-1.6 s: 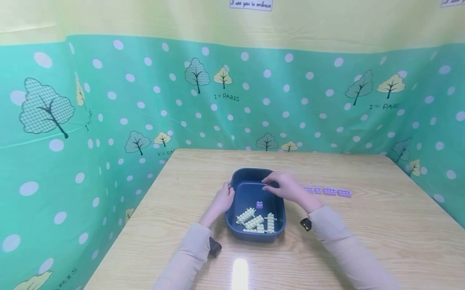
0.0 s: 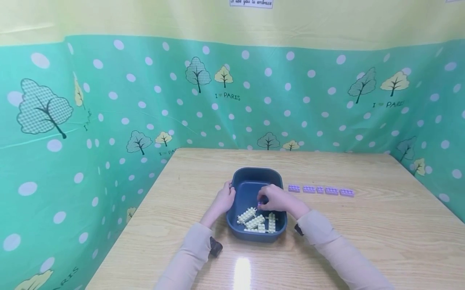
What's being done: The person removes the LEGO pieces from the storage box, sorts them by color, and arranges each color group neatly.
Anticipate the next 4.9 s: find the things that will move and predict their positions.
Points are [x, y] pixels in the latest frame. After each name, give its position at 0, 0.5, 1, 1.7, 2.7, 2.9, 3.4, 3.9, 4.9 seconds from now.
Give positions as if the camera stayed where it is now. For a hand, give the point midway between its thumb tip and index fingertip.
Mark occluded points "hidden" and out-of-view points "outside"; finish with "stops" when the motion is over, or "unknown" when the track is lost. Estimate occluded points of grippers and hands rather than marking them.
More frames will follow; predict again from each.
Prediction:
small purple LEGO brick: [260, 205] [259, 204] [259, 205] [258, 204] [255, 196] [254, 196] [261, 186] [266, 186] [289, 181]
right hand: [256, 207] [255, 205] [255, 206] [255, 206] [252, 198] [251, 197] [258, 188] [264, 186] [287, 182]

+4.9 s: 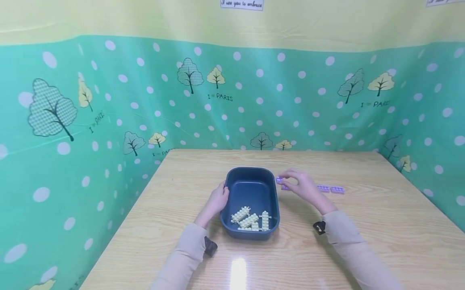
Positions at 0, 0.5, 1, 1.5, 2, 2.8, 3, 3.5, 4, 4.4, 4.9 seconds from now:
small purple LEGO brick: [279, 180] [296, 176] [309, 177] [321, 177] [331, 178] [345, 180] [348, 182] [353, 185] [352, 188] stops
right hand: [278, 181] [294, 177] [307, 177] [320, 176] [331, 178] [345, 181] [348, 182] [351, 185] [349, 188] [349, 190] [350, 193]

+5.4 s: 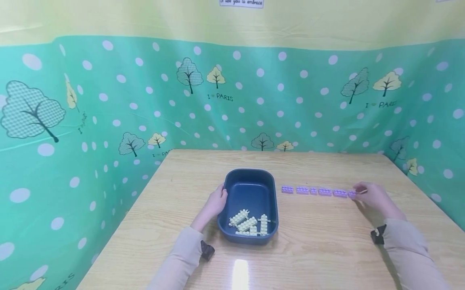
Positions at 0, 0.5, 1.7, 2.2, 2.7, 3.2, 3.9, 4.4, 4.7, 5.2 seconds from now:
right hand: [352, 194] [350, 185] [289, 175] [265, 183] [247, 194] [239, 203] [238, 212] stops

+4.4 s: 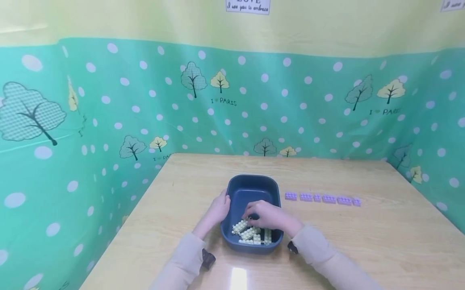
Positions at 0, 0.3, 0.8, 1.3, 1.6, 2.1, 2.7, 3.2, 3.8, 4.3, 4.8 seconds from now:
pale yellow LEGO piece with axles: [240, 226] [240, 222] [241, 221] [242, 221] [242, 220] [242, 221] [239, 217] [239, 210] [257, 191] [274, 184] [290, 188]
right hand: [242, 224] [243, 222] [243, 221] [245, 219] [244, 219] [245, 221] [242, 217] [242, 210] [262, 191] [280, 186] [295, 189]

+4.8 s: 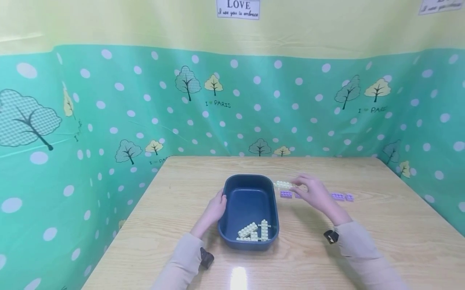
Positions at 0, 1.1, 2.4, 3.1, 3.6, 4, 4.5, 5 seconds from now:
pale yellow LEGO piece with axles: [284, 185] [290, 202] stops
right hand: [289, 187] [295, 203] [291, 205] [288, 193] [270, 194] [258, 200] [250, 211] [249, 222]

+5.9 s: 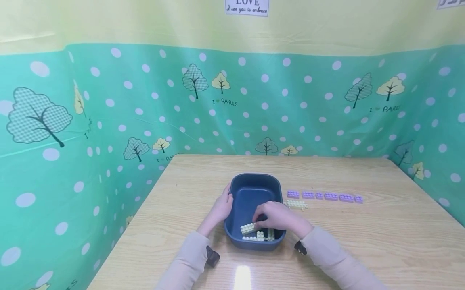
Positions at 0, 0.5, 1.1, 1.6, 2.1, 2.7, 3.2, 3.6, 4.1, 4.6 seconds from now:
long pale yellow LEGO brick: [249, 228] [249, 226] [250, 226] [248, 225] [246, 220] [249, 209] [259, 201] [266, 198] [277, 196] [289, 192]
right hand: [251, 228] [252, 226] [252, 227] [250, 226] [249, 220] [252, 210] [263, 202] [271, 198] [282, 197] [295, 194]

